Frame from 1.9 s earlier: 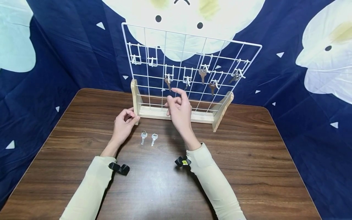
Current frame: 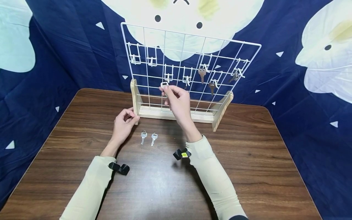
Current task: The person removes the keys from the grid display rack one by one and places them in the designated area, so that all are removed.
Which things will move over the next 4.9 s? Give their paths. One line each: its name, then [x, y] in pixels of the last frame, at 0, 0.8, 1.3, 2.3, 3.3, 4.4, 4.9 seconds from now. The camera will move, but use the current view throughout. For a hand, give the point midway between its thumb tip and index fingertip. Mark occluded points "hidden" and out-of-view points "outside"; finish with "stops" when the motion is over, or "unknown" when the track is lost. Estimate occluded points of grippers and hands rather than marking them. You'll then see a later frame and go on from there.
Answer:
silver key with ring: [164, 86] [164, 91] [166, 95] [170, 103] [167, 116] [165, 130] [164, 134]
right hand: [157, 88] [157, 88] [159, 90] [164, 99] [164, 111] [161, 125] [159, 130]

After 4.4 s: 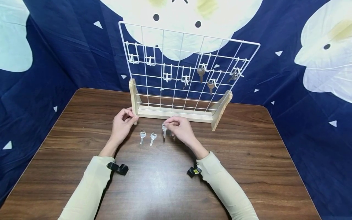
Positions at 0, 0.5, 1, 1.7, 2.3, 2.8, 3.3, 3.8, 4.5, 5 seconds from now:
silver key with ring: [164, 130] [163, 134] [162, 137] stops
right hand: [160, 125] [158, 130] [157, 133] [159, 133] [159, 133] [158, 136] [158, 136] [158, 136] [159, 132] [164, 122]

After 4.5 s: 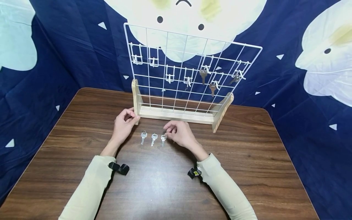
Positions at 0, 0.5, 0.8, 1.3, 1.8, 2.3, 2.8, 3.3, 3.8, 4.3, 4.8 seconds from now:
silver key with ring: [188, 85] [188, 85] [188, 85] [188, 85] [188, 85] [187, 86] [186, 88] [186, 88] [186, 90] [186, 93] [187, 95]
right hand: [160, 132] [165, 123] [170, 115] [179, 102] [180, 93] [179, 90] [180, 89] [182, 89] [181, 90] stops

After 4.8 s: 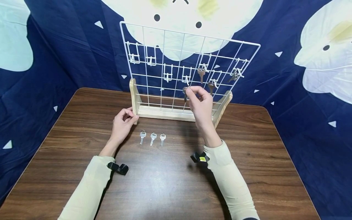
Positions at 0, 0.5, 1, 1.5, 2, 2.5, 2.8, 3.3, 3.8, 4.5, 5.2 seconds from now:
silver key with ring: [185, 94] [184, 99] [182, 104] [181, 109] [180, 114] [178, 119] [177, 123] [174, 128] [172, 135] stops
right hand: [181, 90] [181, 96] [178, 101] [178, 105] [177, 110] [176, 117] [174, 120] [172, 125] [169, 133] stops

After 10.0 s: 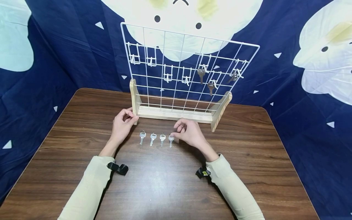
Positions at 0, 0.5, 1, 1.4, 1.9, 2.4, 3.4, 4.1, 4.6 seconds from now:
right hand: [168, 132] [174, 121] [181, 112] [186, 105] [193, 96] [196, 88] [192, 80] stops

